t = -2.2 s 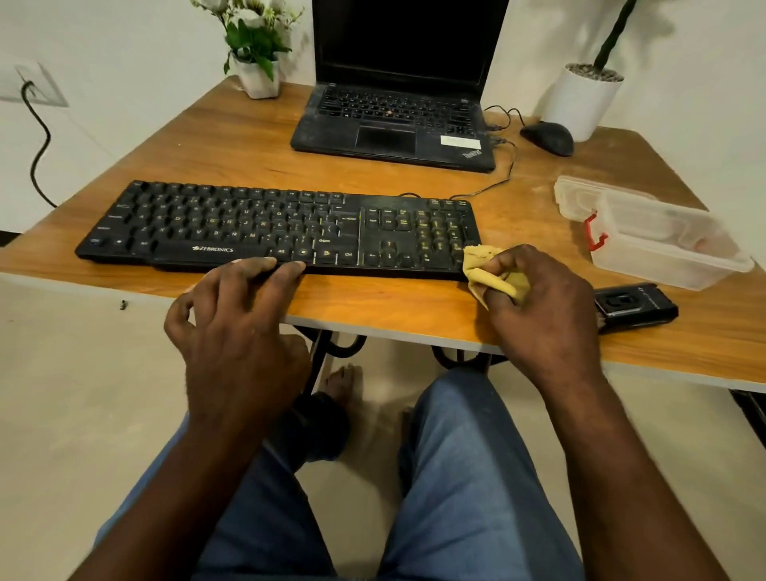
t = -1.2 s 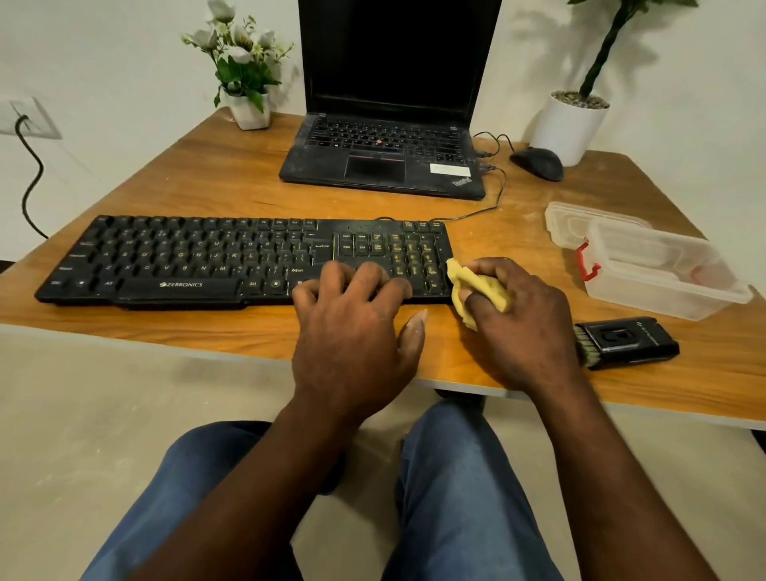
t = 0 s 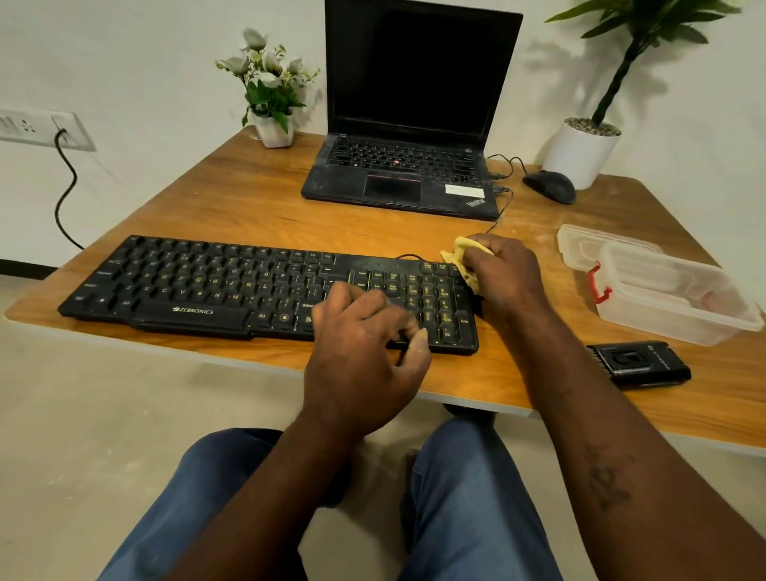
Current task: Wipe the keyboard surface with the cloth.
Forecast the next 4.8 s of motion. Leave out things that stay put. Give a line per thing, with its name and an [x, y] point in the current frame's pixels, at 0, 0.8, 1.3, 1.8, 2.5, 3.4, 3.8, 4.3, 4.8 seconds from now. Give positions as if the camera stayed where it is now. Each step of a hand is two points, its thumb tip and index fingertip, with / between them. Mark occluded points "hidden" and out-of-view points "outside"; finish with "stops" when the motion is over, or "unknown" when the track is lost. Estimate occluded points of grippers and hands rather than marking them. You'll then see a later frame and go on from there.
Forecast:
black external keyboard: [273, 294] [295, 289] [295, 289] [278, 284] [270, 274] [277, 280] stops
yellow cloth: [467, 260] [465, 267] [380, 245] [341, 233] [195, 210] [342, 234] [400, 245] [386, 249] [360, 245]
left hand: [420, 332]/[410, 337] [330, 279]/[309, 263] [339, 280]/[315, 251] [328, 271]/[310, 246] [317, 276]/[308, 264] [303, 266]/[298, 248] [308, 267]/[301, 248] [341, 288]/[323, 249] [343, 292]/[324, 252]
right hand: [462, 252]/[452, 251] [455, 267]/[446, 257] [373, 251]/[359, 244] [334, 240]/[321, 238] [168, 212]/[173, 201] [322, 242]/[328, 234] [384, 253]/[386, 240] [376, 256]/[380, 237] [342, 254]/[351, 235]

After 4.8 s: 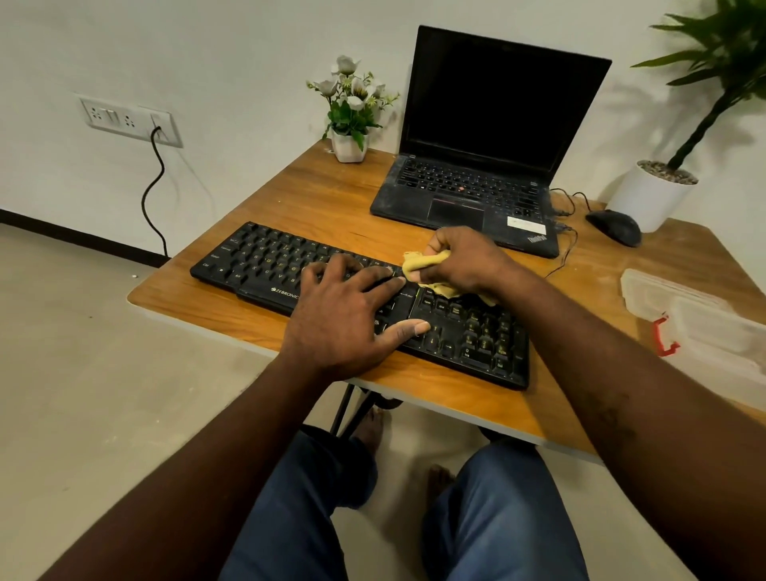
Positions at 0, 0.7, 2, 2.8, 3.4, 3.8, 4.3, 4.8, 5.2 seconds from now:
yellow cloth: [431, 271] [426, 267] [453, 273] [488, 285] [482, 287] [463, 305] [458, 310] [473, 265] [423, 276]
left hand: [421, 317]/[399, 274] [420, 316]/[403, 272] [420, 315]/[402, 275] [420, 313]/[401, 274] [417, 306]/[399, 273] [419, 308]/[400, 275] [418, 309]/[398, 273] [405, 297]/[397, 271] [396, 296]/[394, 270]
right hand: [413, 277]/[424, 260] [407, 269]/[421, 256] [434, 278]/[453, 267] [464, 283]/[493, 275] [480, 286]/[472, 276] [469, 316]/[448, 306] [466, 328]/[443, 313] [478, 247]/[468, 233] [430, 278]/[411, 266]

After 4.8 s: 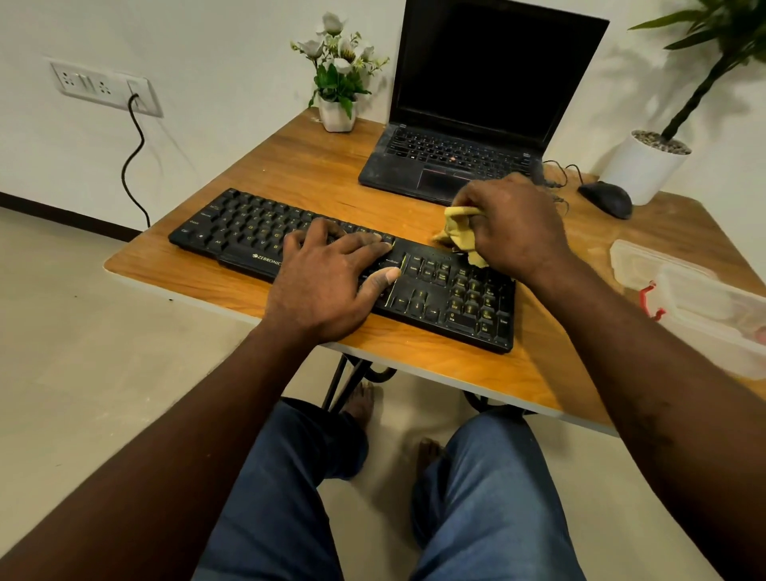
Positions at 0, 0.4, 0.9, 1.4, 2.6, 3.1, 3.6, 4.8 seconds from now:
yellow cloth: [462, 232] [411, 244] [396, 247] [393, 263] [410, 270] [403, 287] [403, 287] [445, 280]
left hand: [392, 263]/[385, 239] [383, 262]/[382, 238] [379, 263]/[379, 241] [374, 261]/[375, 242] [376, 259]/[378, 239] [374, 259]/[377, 238] [375, 260]/[377, 240] [382, 263]/[382, 240]
right hand: [467, 214]/[458, 199] [418, 245]/[399, 234] [417, 258]/[388, 249] [408, 287]/[387, 276] [415, 285]/[396, 273] [404, 288]/[387, 278] [403, 284]/[385, 275] [456, 292]/[432, 283]

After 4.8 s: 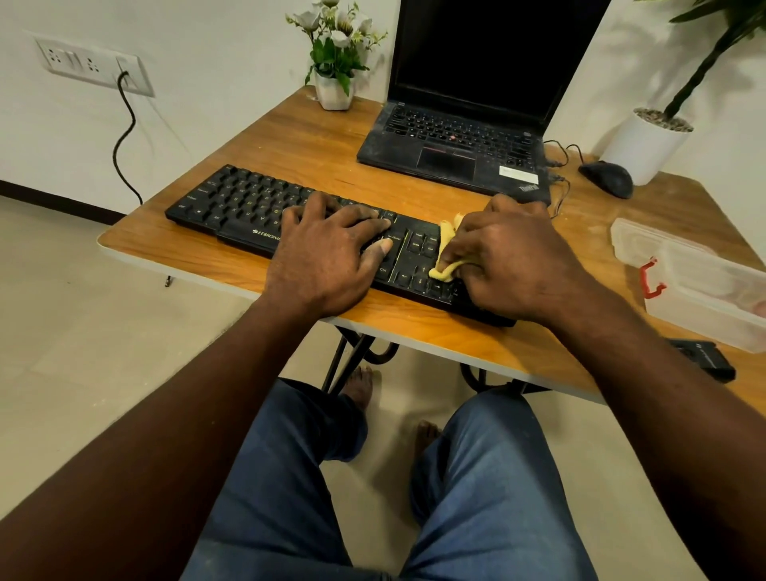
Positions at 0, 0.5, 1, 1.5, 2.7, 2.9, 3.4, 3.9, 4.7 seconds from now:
yellow cloth: [448, 254] [444, 262] [424, 253] [417, 248] [417, 224] [408, 241] [466, 237] [446, 271] [458, 311]
right hand: [458, 265]/[434, 257] [453, 270]/[431, 260] [422, 250]/[408, 242] [411, 242]/[407, 234] [418, 224]/[401, 215] [404, 241]/[387, 230] [470, 239]/[454, 232] [440, 272]/[429, 256] [460, 323]/[452, 301]

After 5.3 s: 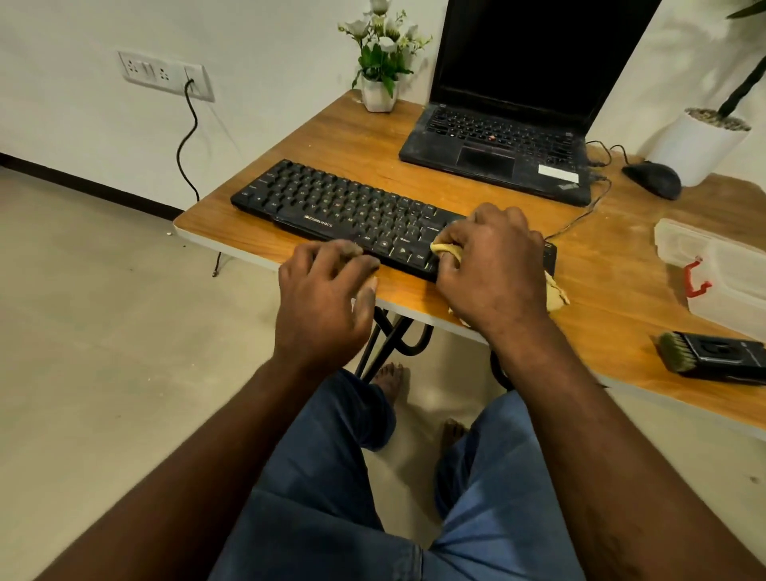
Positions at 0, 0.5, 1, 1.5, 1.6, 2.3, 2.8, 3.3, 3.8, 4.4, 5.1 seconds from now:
black external keyboard: [389, 228] [382, 229] [374, 224] [372, 222] [372, 222] [362, 217] [363, 219] [371, 224] [380, 222] [385, 224] [395, 224]
yellow cloth: [491, 276] [509, 285] [485, 269] [382, 279] [370, 276] [261, 170] [298, 174] [373, 212] [377, 216] [475, 251] [534, 242]
left hand: [367, 285]/[367, 261] [380, 326]/[363, 254] [367, 324]/[352, 255] [343, 299]/[316, 227] [339, 293]/[307, 218] [327, 280]/[300, 210] [328, 280]/[300, 210] [327, 280]/[299, 210] [331, 293]/[318, 223] [406, 354]/[416, 264] [426, 350]/[427, 277]
right hand: [443, 251]/[440, 235] [425, 294]/[429, 284] [518, 221]/[525, 205] [395, 253]/[405, 227] [383, 263]/[392, 230] [274, 174]/[252, 158] [341, 183]/[296, 172] [425, 225]/[371, 226] [417, 238]/[365, 234] [523, 278]/[469, 278] [568, 265]/[528, 241]

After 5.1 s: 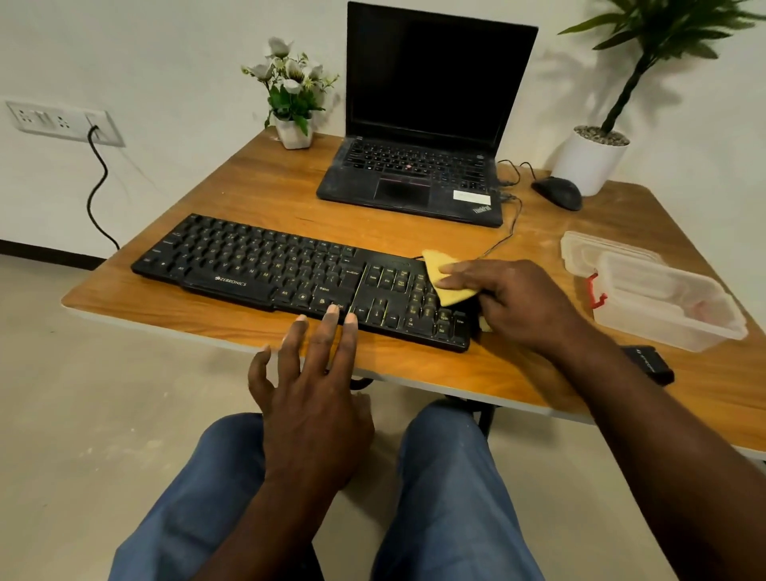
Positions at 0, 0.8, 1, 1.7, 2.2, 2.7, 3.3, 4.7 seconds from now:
yellow cloth: [448, 277] [397, 331] [410, 330] [500, 253] [479, 272] [483, 294] [485, 345] [484, 345]
left hand: [352, 403]/[346, 326] [347, 398]/[347, 327] [342, 394]/[345, 323] [341, 395]/[346, 326] [346, 390]/[347, 327] [346, 390]/[347, 325] [340, 394]/[346, 324] [263, 316]/[262, 275]
right hand: [481, 295]/[442, 277] [401, 355]/[378, 325] [426, 361]/[397, 331] [518, 253]/[510, 226] [490, 292]/[477, 264] [497, 318]/[478, 291] [498, 375]/[475, 342] [491, 343]/[487, 316]

